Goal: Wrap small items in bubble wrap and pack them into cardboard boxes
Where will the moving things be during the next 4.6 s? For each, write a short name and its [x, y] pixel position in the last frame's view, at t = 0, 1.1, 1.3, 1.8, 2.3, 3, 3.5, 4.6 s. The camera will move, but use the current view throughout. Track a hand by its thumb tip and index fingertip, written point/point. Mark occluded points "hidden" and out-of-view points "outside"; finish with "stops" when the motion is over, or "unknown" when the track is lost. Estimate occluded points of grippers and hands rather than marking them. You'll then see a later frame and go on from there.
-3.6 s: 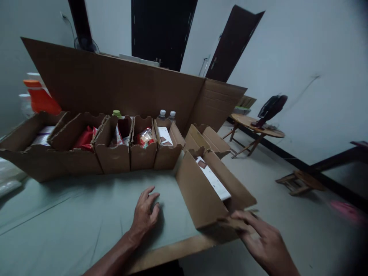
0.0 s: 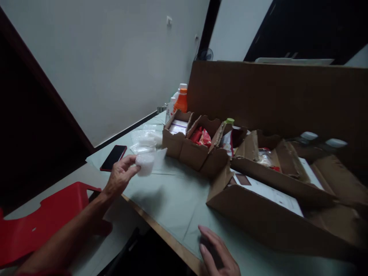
bubble wrap strip: [146, 162] outside outside [224, 251] [222, 251] [220, 249] [187, 240] [189, 204]
left hand: [140, 166]/[142, 162] [190, 233]/[193, 224] [185, 246]/[192, 231] [177, 203]/[182, 192] [186, 231]/[194, 228] [169, 214]/[168, 213] [189, 176]/[194, 169] [178, 213]/[181, 192]
right hand: [203, 244]/[199, 228] outside outside outside [196, 247]/[191, 232] outside outside [199, 244]/[188, 229]

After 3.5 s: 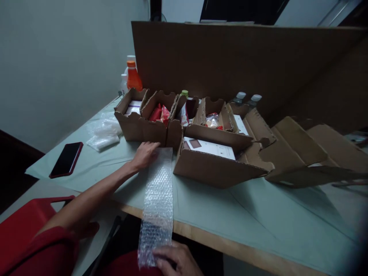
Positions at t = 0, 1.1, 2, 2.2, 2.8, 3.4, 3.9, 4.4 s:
bubble wrap strip: [158, 205] [156, 176] [156, 184] [157, 184] [150, 200] [193, 201] [261, 159] [241, 156]
left hand: [154, 153]/[158, 145] [147, 188]/[146, 169] [144, 203]/[149, 191] [147, 191]/[151, 182] [149, 201]/[151, 193] [162, 182]/[162, 177] [175, 168]/[175, 163] [174, 169]/[176, 164]
right hand: [163, 266]/[152, 251] [168, 205]/[157, 198] [162, 204]/[156, 199] [165, 200]/[162, 193] [161, 201]/[155, 195] [206, 206]/[204, 198] [263, 151]/[268, 151] [255, 150]/[247, 148]

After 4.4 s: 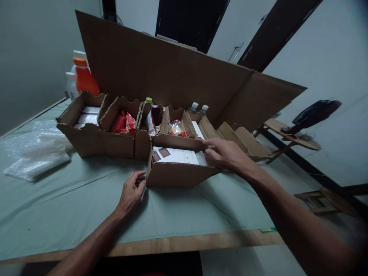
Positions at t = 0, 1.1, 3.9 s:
open cardboard box with white carton: [181, 165] [173, 175] [256, 189]
bubble wrap strip: [202, 158] [199, 173] hidden
left hand: [146, 180]/[147, 174] [146, 203]/[137, 183] [219, 217]/[220, 190]
right hand: [211, 153]/[206, 151] [192, 192]/[191, 183] [236, 218]/[235, 214]

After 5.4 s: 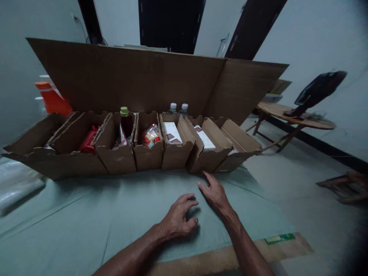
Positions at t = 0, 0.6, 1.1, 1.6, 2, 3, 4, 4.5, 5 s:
open cardboard box with white carton: [175, 143] [176, 141] [206, 205] [219, 216] [151, 175] [146, 175] [147, 173] [143, 174] [143, 174]
left hand: [194, 223]/[199, 203] [194, 222]/[199, 204] [153, 234]/[161, 226] [167, 222]/[162, 193] [115, 200]/[114, 185] [119, 205]/[115, 185] [115, 200]/[113, 182] [43, 204]/[45, 189] outside
right hand: [199, 181]/[199, 170] [181, 158]/[180, 144] [242, 247]/[230, 232] [226, 253]/[227, 232] [171, 196]/[174, 183] unknown

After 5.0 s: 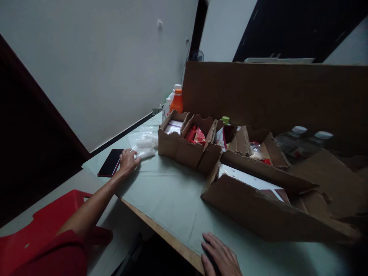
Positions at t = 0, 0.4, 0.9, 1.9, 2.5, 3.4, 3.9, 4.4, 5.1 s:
bubble wrap strip: [143, 154] [157, 186] [180, 207] [231, 257] [230, 249] [223, 241] [217, 254] [178, 232] [183, 210]
left hand: [137, 157]/[137, 155] [155, 200]/[156, 198] [172, 239]/[179, 231] [186, 237]/[181, 234] [188, 201]/[190, 191] [176, 207]/[174, 198] [171, 202]/[173, 192] [185, 176]/[190, 168] [174, 213]/[179, 200]
right hand: [204, 254]/[200, 243] [206, 251]/[201, 243] [200, 234]/[198, 223] outside outside [293, 271]/[291, 257] outside outside [206, 254]/[206, 227]

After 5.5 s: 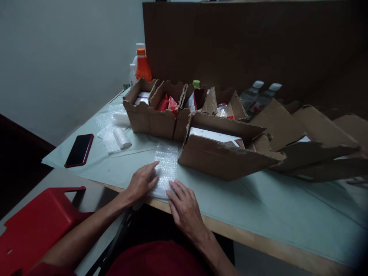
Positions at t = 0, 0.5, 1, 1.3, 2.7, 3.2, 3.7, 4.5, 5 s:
bubble wrap strip: [163, 172] [162, 173] [160, 180] [161, 176] [178, 191] [174, 185] [176, 186] [273, 147] [254, 148]
left hand: [155, 176]/[158, 162] [151, 185]/[155, 174] [150, 190]/[155, 179] [151, 185]/[156, 174] [175, 189]/[173, 184] [171, 183]/[166, 178] [173, 186]/[169, 177] [182, 149]/[185, 147] [180, 149]/[185, 148]
right hand: [173, 200]/[164, 191] [173, 188]/[169, 182] [170, 194]/[164, 188] [168, 194]/[163, 186] unknown

